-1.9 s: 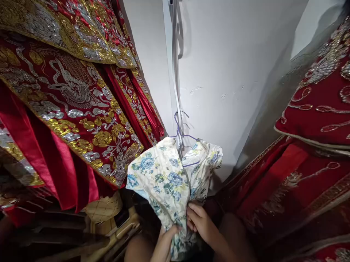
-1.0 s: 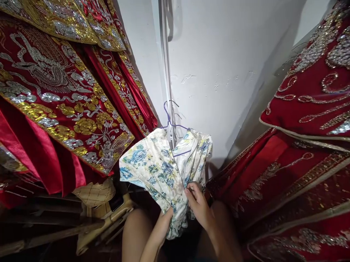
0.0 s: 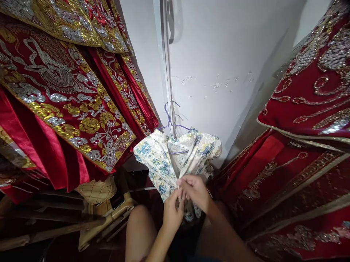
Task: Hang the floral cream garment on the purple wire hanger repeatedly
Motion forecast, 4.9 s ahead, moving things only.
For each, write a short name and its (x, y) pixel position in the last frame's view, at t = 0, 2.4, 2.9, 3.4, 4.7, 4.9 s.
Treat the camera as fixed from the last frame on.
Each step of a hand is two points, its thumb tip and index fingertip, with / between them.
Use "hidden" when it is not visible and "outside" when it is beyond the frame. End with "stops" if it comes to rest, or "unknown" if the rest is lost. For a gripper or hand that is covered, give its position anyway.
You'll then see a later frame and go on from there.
floral cream garment: (176, 169) (202, 203) (185, 214) (176, 212) (167, 185) (167, 186)
left hand: (183, 197)/(185, 196) (205, 180)/(210, 177) (168, 186)/(190, 192) (149, 213)/(146, 211) (136, 160)/(140, 160) (136, 159)/(138, 165)
right hand: (177, 179)/(179, 188) (207, 183)/(197, 190) (176, 191)/(180, 200) (195, 182)/(202, 193) (189, 156)/(194, 160) (189, 158)/(193, 161)

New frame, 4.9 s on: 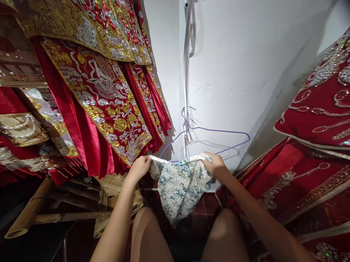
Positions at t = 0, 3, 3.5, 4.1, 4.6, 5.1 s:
floral cream garment: (180, 185) (190, 178) (183, 172) (185, 175) (173, 172) (186, 166)
purple wire hanger: (197, 141) (203, 133) (191, 130) (189, 137) stops
left hand: (153, 157)/(154, 163) (150, 162)/(168, 164) (168, 176)/(166, 169) (169, 186)/(169, 184) (172, 190)/(170, 189) (190, 185)/(189, 189)
right hand: (203, 160)/(206, 163) (243, 151)/(242, 152) (233, 144)/(231, 146) (234, 169)/(231, 169) (185, 175)/(187, 183) (189, 178)/(190, 187)

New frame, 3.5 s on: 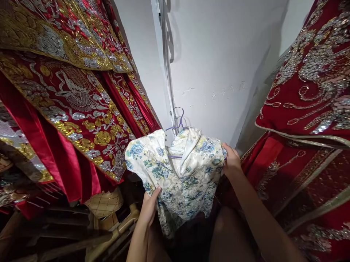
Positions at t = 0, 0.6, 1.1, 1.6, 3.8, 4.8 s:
floral cream garment: (178, 179) (180, 182) (168, 180) (180, 172) (195, 205) (177, 200)
left hand: (162, 185)/(159, 178) (165, 196)/(165, 194) (168, 200)/(167, 199) (186, 191)/(186, 196) (200, 182)/(202, 184) (155, 194)/(149, 210)
right hand: (222, 143)/(221, 145) (226, 168)/(224, 168) (180, 182)/(183, 190) (184, 184)/(186, 194) unknown

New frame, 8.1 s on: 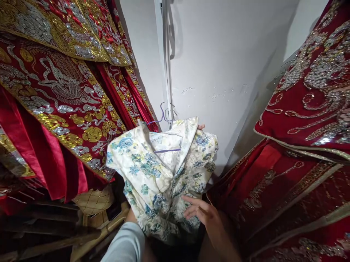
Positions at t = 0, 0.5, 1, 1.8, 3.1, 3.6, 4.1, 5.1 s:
floral cream garment: hidden (161, 184) (160, 182) (167, 174) (169, 169) (177, 176) (192, 218) (162, 194)
right hand: (195, 210)/(183, 199) (184, 195)/(182, 196) (173, 192)/(172, 195) (172, 198)/(175, 206) (174, 162)/(176, 168) (183, 187)/(185, 194) (194, 185)/(188, 191) (179, 158)/(182, 162)

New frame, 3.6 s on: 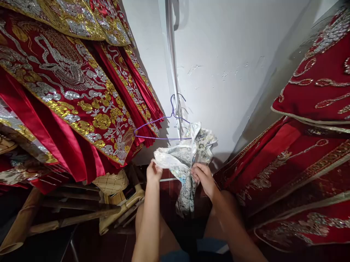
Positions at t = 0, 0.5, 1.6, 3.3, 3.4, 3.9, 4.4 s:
floral cream garment: (186, 160) (203, 196) (172, 176) (180, 170) (179, 165) (174, 172) (155, 203)
purple wire hanger: (172, 127) (172, 127) (172, 127) (180, 124) (179, 119) (139, 149) (160, 176)
right hand: (192, 170)/(195, 176) (203, 167)/(198, 173) (187, 143)/(190, 147) (211, 136)/(206, 137) (222, 124)/(215, 124) (194, 173)/(180, 179) (201, 160)/(197, 165)

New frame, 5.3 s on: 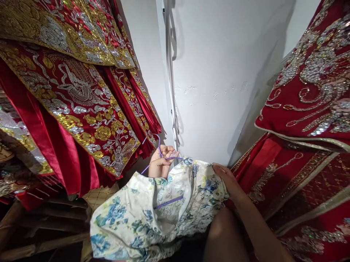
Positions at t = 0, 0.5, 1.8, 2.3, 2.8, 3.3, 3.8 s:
floral cream garment: (161, 215) (177, 173) (179, 171) (181, 167) (181, 174) (185, 169) (201, 179)
purple wire hanger: (163, 173) (181, 128) (180, 134) stops
right hand: (215, 165)/(210, 166) (224, 141)/(219, 143) (185, 192)/(186, 204) (182, 140)/(181, 147) (182, 149)/(184, 157) (188, 179)/(190, 188) (197, 193)/(205, 201)

